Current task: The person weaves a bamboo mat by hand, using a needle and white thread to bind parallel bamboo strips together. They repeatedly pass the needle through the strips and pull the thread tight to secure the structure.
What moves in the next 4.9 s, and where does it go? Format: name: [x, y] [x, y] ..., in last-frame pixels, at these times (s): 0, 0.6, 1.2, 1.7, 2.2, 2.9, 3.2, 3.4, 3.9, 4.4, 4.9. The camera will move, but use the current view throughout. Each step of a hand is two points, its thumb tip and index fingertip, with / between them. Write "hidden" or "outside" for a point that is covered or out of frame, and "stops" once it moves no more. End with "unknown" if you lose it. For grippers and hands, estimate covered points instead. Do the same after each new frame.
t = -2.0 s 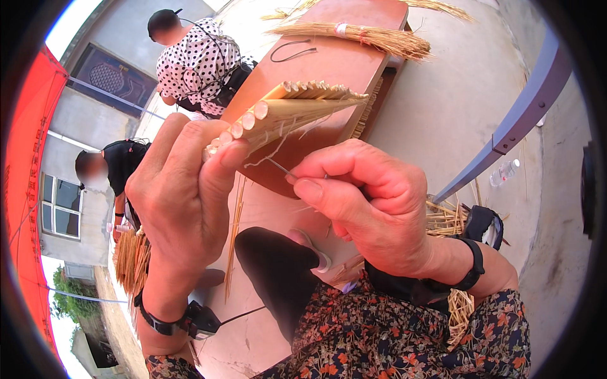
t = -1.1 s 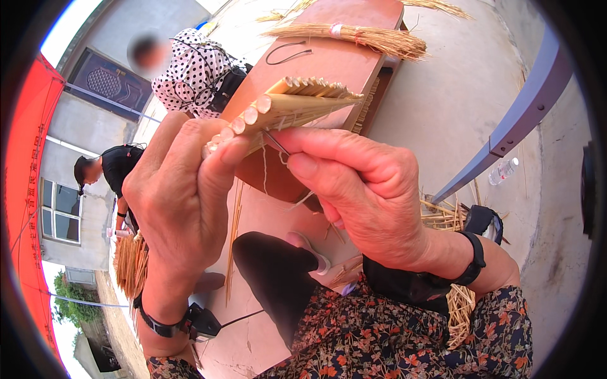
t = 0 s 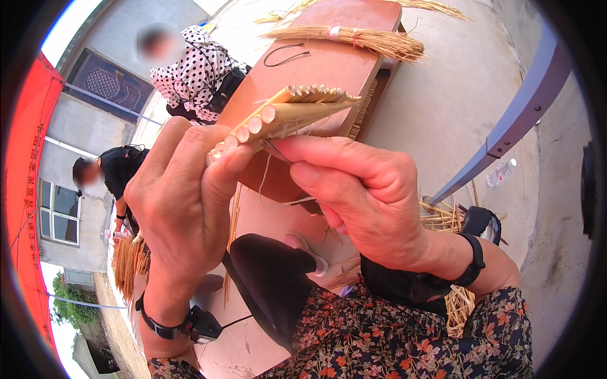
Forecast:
bamboo strip mat: [285, 114] [287, 112] [285, 117] [283, 123] [289, 182] [303, 220] [303, 223] [306, 223] [304, 229] stops
white thread: [264, 180] [273, 177] [266, 176] [273, 171] hidden hidden hidden hidden hidden hidden hidden
left hand: [245, 142]/[229, 136] [240, 142]/[228, 136] [232, 146]/[224, 137] [249, 154]/[229, 142] [325, 241]/[283, 211] [354, 294]/[321, 269] [353, 297]/[324, 272] [351, 299]/[325, 273] [354, 306]/[318, 275] [345, 303]/[318, 277] [344, 305]/[321, 279]
right hand: [298, 173]/[275, 143] [301, 171]/[279, 144] [302, 179]/[279, 150] [302, 182]/[279, 154] [347, 243]/[330, 230] [372, 288]/[358, 278] [370, 285]/[354, 275] [371, 283]/[354, 273] [371, 293]/[355, 285] [370, 292]/[356, 291] [361, 286]/[352, 278]

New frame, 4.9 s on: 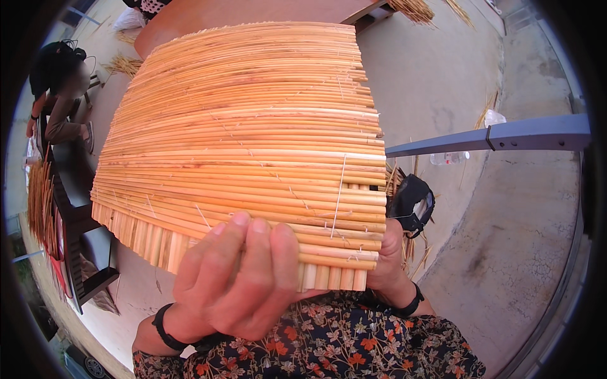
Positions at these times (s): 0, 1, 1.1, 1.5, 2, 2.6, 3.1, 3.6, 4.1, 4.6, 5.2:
bamboo strip mat: [250, 152] [251, 150] [250, 150] [249, 150] [245, 142] [227, 138] [214, 147] [227, 147] stops
metal sewing needle: hidden hidden hidden hidden [315, 233] [307, 227] [157, 83] [251, 87] [303, 96] [310, 95] [317, 93]
white thread: hidden hidden hidden hidden hidden hidden [255, 225] [291, 172] [249, 154] [251, 144] [195, 174]
left hand: [320, 279]/[282, 234] [317, 277]/[283, 236] [318, 276]/[284, 235] [322, 275]/[287, 227] [320, 255]/[296, 224] [306, 246]/[286, 218] [296, 254]/[279, 226] [174, 66]/[200, 95] [235, 180]/[219, 164] [285, 232]/[269, 228] [163, 73]/[148, 74]
right hand: [333, 248]/[319, 233] [336, 248]/[317, 236] [338, 246]/[318, 234] [341, 243]/[320, 227] [408, 242]/[338, 182] [315, 241]/[319, 225] [155, 62]/[189, 78] unknown

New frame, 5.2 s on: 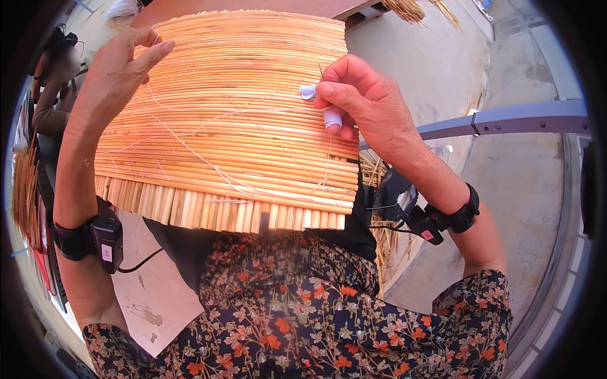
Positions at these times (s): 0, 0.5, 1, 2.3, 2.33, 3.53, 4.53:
bamboo strip mat: [232, 123] [220, 128] [212, 129] [220, 129] [221, 129] [221, 126] [258, 175]
white thread: [194, 147] [236, 190] [287, 121] [202, 123] [203, 124] [203, 140] [329, 172]
left hand: [169, 46]/[152, 49] [286, 238]/[280, 217] [264, 241]/[247, 151] [278, 230]/[282, 211] [276, 227]/[282, 209] [279, 220]/[280, 194] [292, 179]/[218, 146]
right hand: [322, 87]/[325, 96] [341, 207]/[341, 198] outside/[401, 1] [347, 203]/[344, 193] [347, 205]/[342, 194] [357, 200]/[342, 193] [357, 122]/[335, 128]

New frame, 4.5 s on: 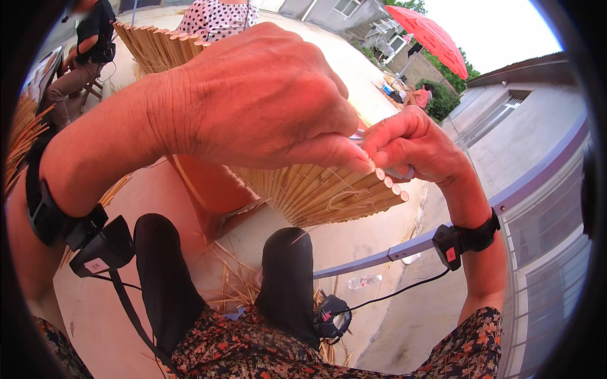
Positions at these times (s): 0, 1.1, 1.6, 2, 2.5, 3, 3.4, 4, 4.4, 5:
bamboo strip mat: [280, 185] [303, 151] [303, 155] [300, 177] [289, 209] [281, 207] [276, 196] [269, 177] [291, 151] [284, 200]
white thread: [340, 199] [362, 152] [354, 171] [336, 187] [271, 241] [263, 229] [267, 229] [277, 223] [273, 224] [264, 224]
left hand: [341, 167]/[300, 121] [396, 126]/[337, 97] [370, 133]/[323, 92] [337, 171]/[290, 108] [282, 199]/[225, 117] [265, 199]/[224, 117] [275, 180]/[242, 111] [313, 169]/[260, 95] [285, 183]/[251, 106] [276, 175]/[250, 103]
right hand: [373, 158]/[358, 160] [341, 235]/[353, 203] [435, 139]/[426, 126] [374, 167]/[371, 163] [339, 182]/[328, 172] [336, 178]/[326, 168] [337, 173]/[330, 163] [343, 162]/[337, 155] [341, 171]/[335, 165] [339, 176]/[330, 169]

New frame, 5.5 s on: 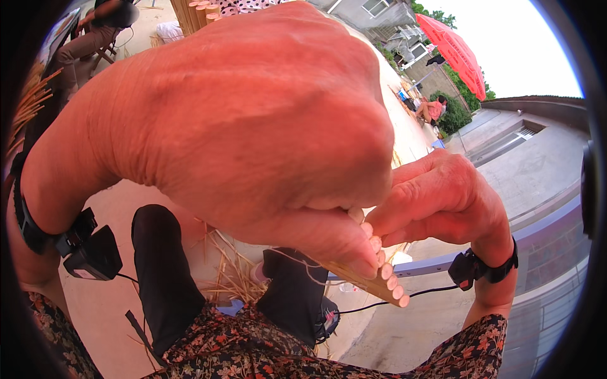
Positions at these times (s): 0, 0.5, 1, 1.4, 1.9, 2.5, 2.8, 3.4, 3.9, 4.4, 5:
bamboo strip mat: [356, 277] [202, 232] [223, 253] [233, 254] [232, 257] [244, 259] [244, 260] [246, 257] [248, 261] [242, 260] [226, 269]
metal sewing needle: hidden hidden [301, 350] [294, 360] [287, 362] [293, 356] [301, 328] [308, 300] [294, 366] [285, 364] [282, 364]
white thread: [305, 265] [183, 229] [204, 255] [213, 257] [214, 256] [218, 256] [235, 259] [241, 248] [225, 244] [219, 244] [210, 247]
left hand: [327, 225]/[305, 167] [228, 317]/[232, 321] [209, 327]/[221, 331] [215, 332]/[231, 329] [217, 336]/[232, 332] [228, 339]/[233, 326] [227, 342]/[232, 327] [228, 343]/[233, 328] [232, 337]/[241, 327] [226, 341]/[240, 327] [223, 338]/[235, 335]
right hand: [383, 247]/[369, 240] [350, 343]/[343, 341] [329, 331]/[321, 333] [324, 341]/[307, 339] [318, 338]/[301, 340] [332, 325]/[329, 327] [330, 318]/[318, 315] [335, 298]/[323, 288] [328, 339]/[316, 340] [325, 346]/[313, 348] [300, 349]/[286, 350]

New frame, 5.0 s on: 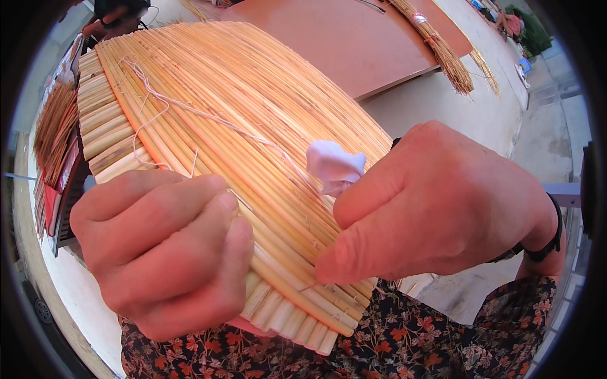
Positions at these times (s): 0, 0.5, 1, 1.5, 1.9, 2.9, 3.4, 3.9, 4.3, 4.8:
bamboo strip mat: [237, 142] [363, 235] [368, 75] [368, 98] [354, 97] [375, 126] [390, 106] [390, 101] [392, 87] [360, 121]
metal sewing needle: [309, 287] [404, 185] hidden hidden hidden hidden hidden hidden hidden hidden
white thread: [226, 123] [430, 217] [433, 77] [428, 116] [410, 111] [405, 158] [398, 195] stops
left hand: [237, 240]/[239, 231] [306, 203]/[250, 106] [425, 61]/outside [414, 69]/[371, 1] [406, 74]/[360, 3] [373, 112]/[319, 18] [367, 145]/[291, 27] [374, 143]/[302, 30] [378, 129]/[304, 39] [391, 219]/[372, 177]
right hand: [343, 269]/[318, 266] [426, 188]/[402, 168] [472, 72]/[458, 62] [455, 73]/[444, 68] [452, 88]/[443, 78] [433, 91]/[428, 81] [417, 269]/outside [382, 218]/outside [390, 218]/outside [394, 225]/[396, 203]

